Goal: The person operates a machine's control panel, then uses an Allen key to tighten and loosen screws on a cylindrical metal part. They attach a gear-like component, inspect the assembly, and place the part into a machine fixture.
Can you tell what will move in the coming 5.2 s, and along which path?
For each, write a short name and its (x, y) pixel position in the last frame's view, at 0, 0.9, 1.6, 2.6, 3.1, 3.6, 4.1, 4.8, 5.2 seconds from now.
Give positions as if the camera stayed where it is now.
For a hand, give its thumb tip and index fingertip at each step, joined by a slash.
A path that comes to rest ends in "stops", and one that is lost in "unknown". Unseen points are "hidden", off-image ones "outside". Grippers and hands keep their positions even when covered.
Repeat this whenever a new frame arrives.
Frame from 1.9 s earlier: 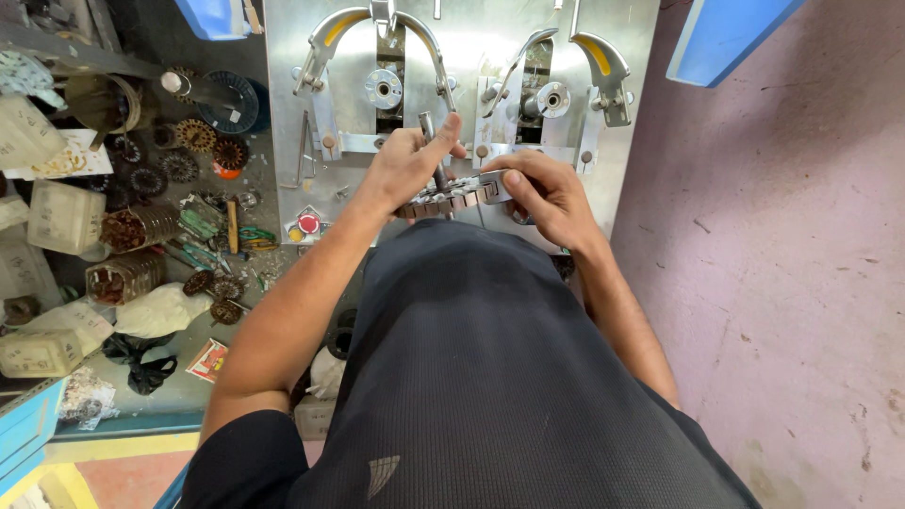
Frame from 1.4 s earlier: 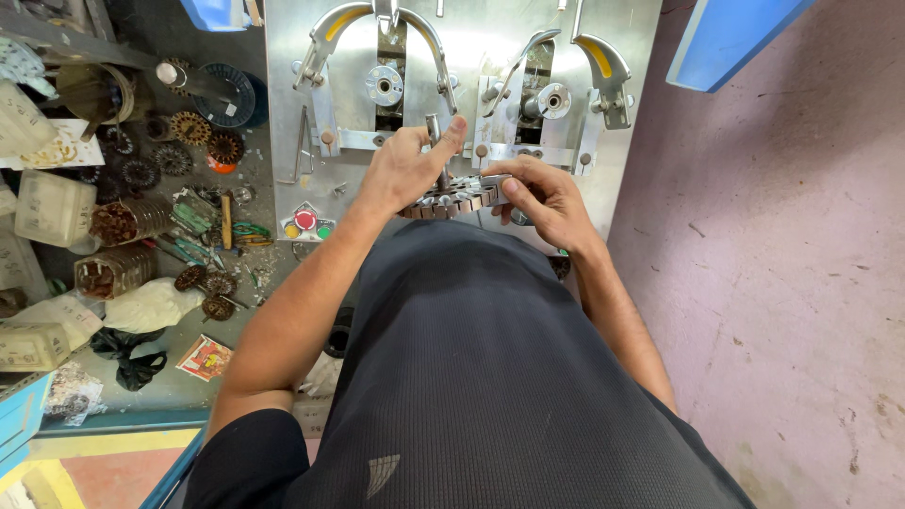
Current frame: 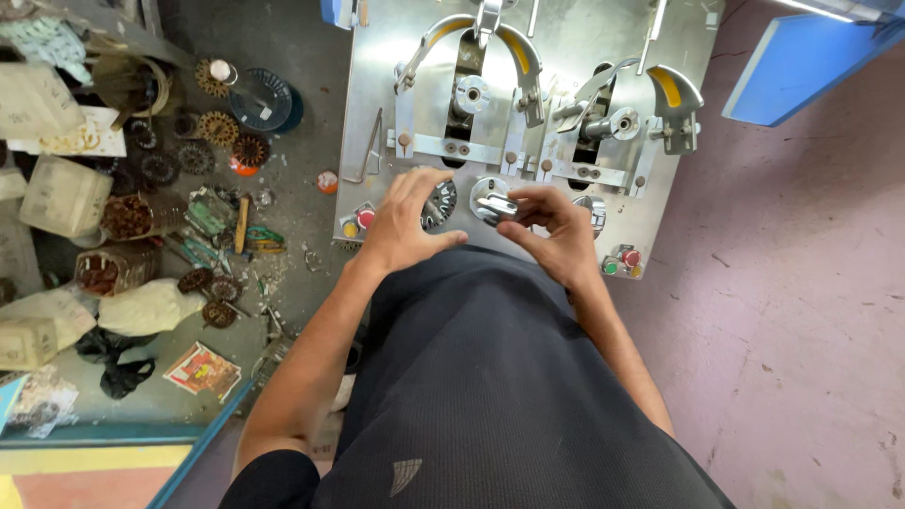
slotted steel die block: (496, 206) (330, 158) (391, 148) (676, 177) (673, 175) (663, 199) (667, 183) (638, 182) (611, 196)
small Allen key: hidden hidden hidden (686, 203) (666, 230) (663, 231) (663, 213) (645, 232) (646, 231)
left hand: (460, 235)/(447, 174) (280, 155)/(320, 126) (345, 130)/(388, 125) (674, 153)/(691, 158) (705, 184)/(685, 162) (707, 169)/(688, 176) (653, 139)/(674, 166) (676, 155)/(651, 171) (623, 156)/(612, 182)
right hand: (502, 227)/(510, 194) (384, 150)/(404, 167) (467, 177)/(460, 156) (683, 209)/(690, 178) (678, 208)/(676, 179) (673, 218)/(664, 190) (667, 215)/(671, 182) (660, 212)/(657, 184) (624, 216)/(620, 193)

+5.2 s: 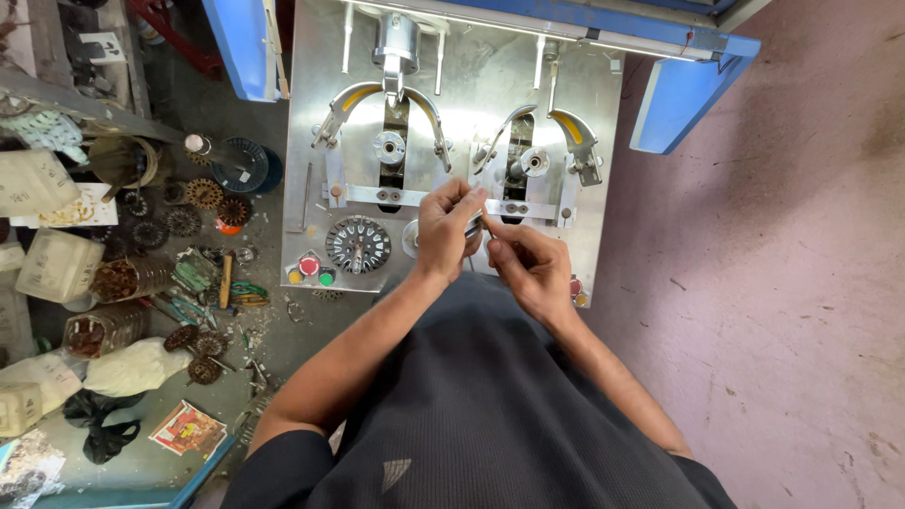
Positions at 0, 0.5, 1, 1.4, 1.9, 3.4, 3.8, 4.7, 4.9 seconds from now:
slotted steel die block: (474, 225) (474, 252) (447, 253) (417, 262) (402, 265) (397, 244) (399, 244) (392, 249) (388, 246)
small Allen key: (501, 253) (505, 252) (505, 253) (455, 266) (440, 277) (434, 248) (433, 245) (423, 255) (421, 251)
left hand: (477, 189)/(472, 212) (483, 216)/(480, 250) (454, 206)/(458, 252) (426, 213)/(427, 259) (412, 216)/(412, 262) (403, 194)/(406, 241) (405, 196)/(408, 242) (401, 196)/(410, 249) (392, 190)/(404, 249)
right hand: (490, 242)/(484, 222) (506, 257)/(506, 250) (502, 253)/(512, 249) (452, 266)/(464, 263) (423, 280)/(429, 261) (419, 247)/(431, 245) (413, 243)/(425, 246) (417, 256)/(414, 248) (418, 257)/(422, 236)

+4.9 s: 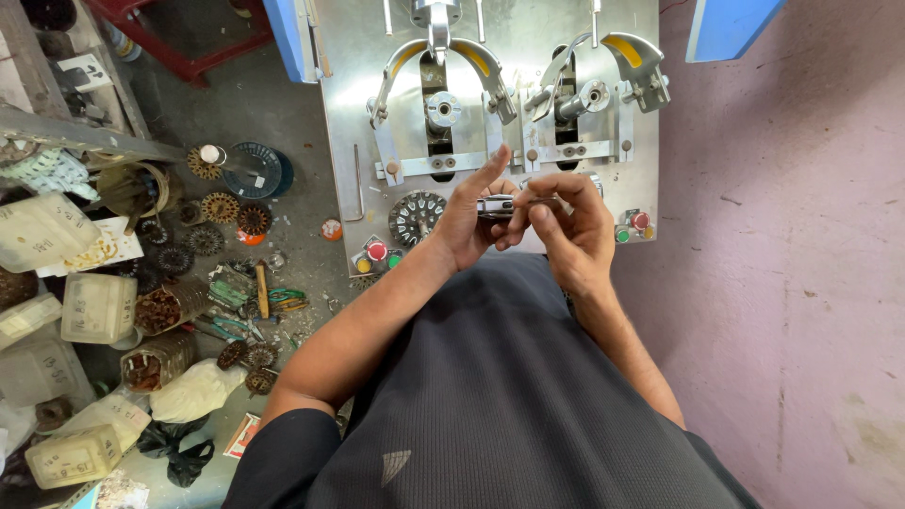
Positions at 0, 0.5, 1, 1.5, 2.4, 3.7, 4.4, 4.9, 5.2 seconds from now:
slotted steel die block: (495, 206) (493, 206) (496, 206) (494, 210) (498, 210) (473, 200) (491, 212) (490, 216) (485, 205)
small Allen key: (537, 204) (561, 192) (547, 213) (534, 232) (537, 239) hidden (553, 178) (585, 181) (588, 180)
left hand: (493, 146)/(509, 207) (489, 144)/(508, 205) (491, 147)/(509, 207) (480, 153)/(507, 211) (471, 165)/(514, 208) (440, 135)/(477, 190) (471, 155)/(497, 197) (506, 176)/(511, 192) (518, 198)/(512, 201)
right hand: (535, 210)/(536, 188) (556, 195)/(566, 183) (532, 209)/(527, 195) (516, 219)/(514, 207) (521, 220)/(521, 206) (523, 204)/(535, 194) (497, 214)/(510, 212) (532, 191)/(537, 196) (526, 200)/(531, 199)

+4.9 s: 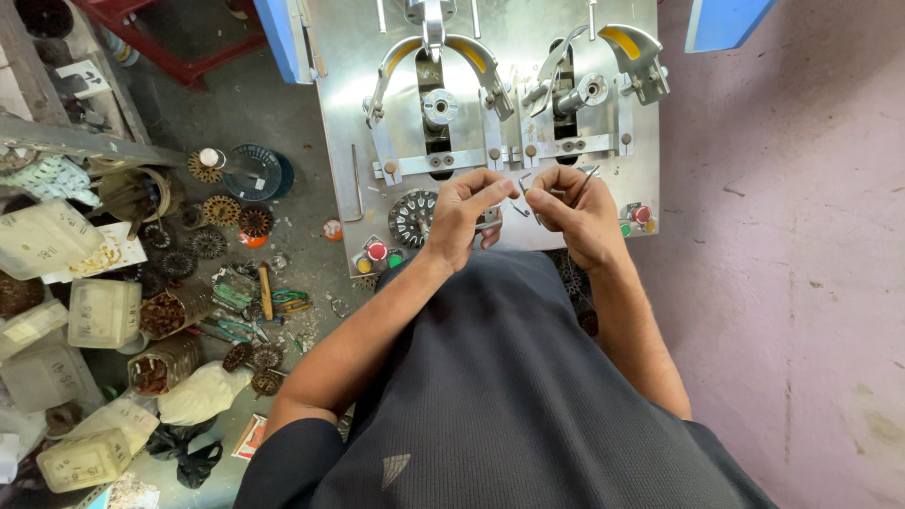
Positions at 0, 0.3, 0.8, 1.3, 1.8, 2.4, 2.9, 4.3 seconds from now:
slotted steel die block: (488, 219) (483, 208) (468, 221) (463, 203) (490, 193) (477, 242) (481, 240) (504, 224)
small Allen key: (584, 182) (586, 181) (573, 180) (560, 179) (548, 177) hidden hidden (568, 206)
small flat metal insert: (519, 211) (519, 211) (519, 211) (519, 211) (519, 211) (519, 211) (523, 207) (548, 208)
left hand: (503, 179)/(509, 195) (516, 201)/(510, 204) (483, 196)/(485, 204) (476, 180)/(475, 186) (518, 195)/(514, 201) (493, 222)/(488, 229) (500, 224)/(496, 230) (538, 219)/(515, 203)
right hand: (530, 193)/(536, 198) (525, 203)/(529, 201) outside outside (532, 203)/(538, 199) (526, 215)/(529, 211) (525, 219)/(524, 213) (550, 220)/(548, 220)

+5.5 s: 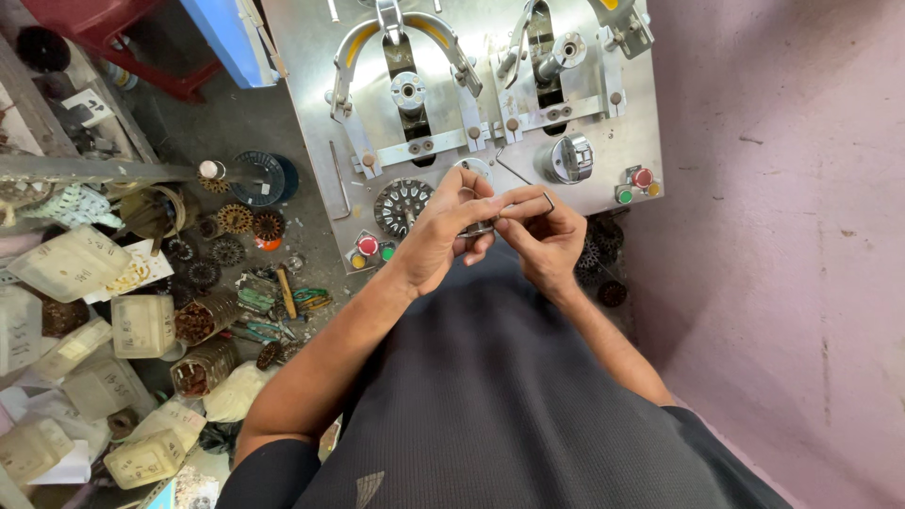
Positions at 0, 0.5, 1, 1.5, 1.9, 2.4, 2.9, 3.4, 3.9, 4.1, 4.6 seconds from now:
small Allen key: (537, 202) (544, 218) (546, 237) (532, 251) (519, 263) (524, 223) (552, 225) (538, 233) (522, 246) (527, 229) (517, 251)
small flat metal insert: (488, 221) (489, 234) (493, 239) hidden hidden hidden hidden hidden hidden hidden hidden
left hand: (494, 199)/(484, 195) (499, 213)/(500, 202) (495, 225)/(501, 205) (477, 176)/(494, 196) (460, 166)/(493, 192) (465, 171)/(490, 186) (466, 170)/(490, 188) (466, 170)/(490, 188) (477, 180)/(498, 199) stops
right hand: (501, 220)/(507, 216) (509, 228)/(512, 223) (512, 235)/(515, 228) (498, 245)/(489, 231) (497, 240)/(491, 229) (509, 237)/(505, 213) (543, 225)/(534, 218) (519, 229)/(516, 224) (509, 258)/(533, 238) (516, 247)/(523, 226) (499, 265)/(525, 247)

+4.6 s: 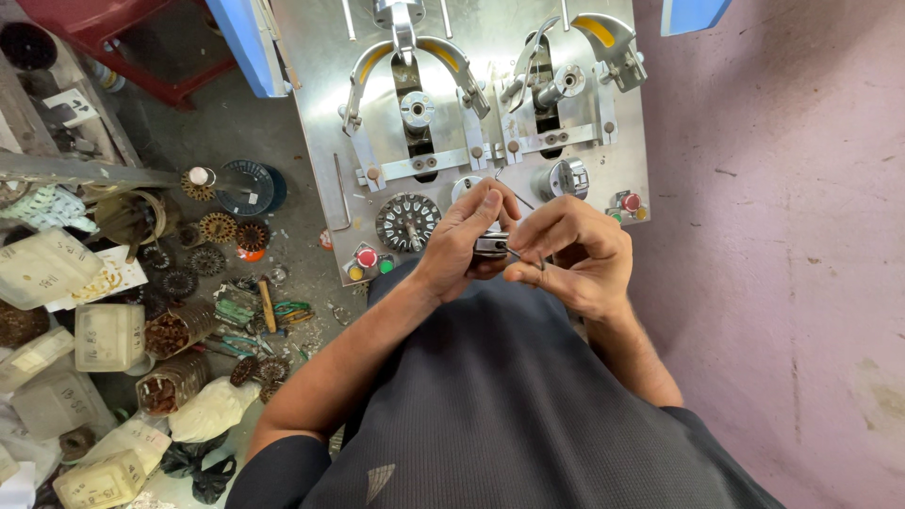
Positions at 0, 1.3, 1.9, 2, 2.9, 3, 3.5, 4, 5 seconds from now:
slotted steel die block: (491, 245) (489, 243) (486, 244) (486, 244) (471, 234) (477, 237) (487, 238) (471, 238) (471, 228)
small Allen key: (529, 257) (533, 270) (527, 258) (523, 265) hidden hidden hidden hidden (528, 237)
left hand: (491, 191)/(511, 215) (488, 190)/(509, 212) (485, 192)/(506, 213) (486, 192)/(507, 212) (461, 169)/(497, 191) (467, 173)/(501, 190) (460, 180)/(512, 198) (462, 173)/(486, 196) (463, 169)/(474, 181)
right hand: (512, 271)/(537, 254) (514, 277)/(531, 256) (520, 268)/(524, 253) (519, 261)/(515, 255) (513, 247)/(521, 206) (483, 266)/(498, 209) (491, 254)/(495, 214) (490, 258)/(489, 216) (510, 231)/(522, 221)

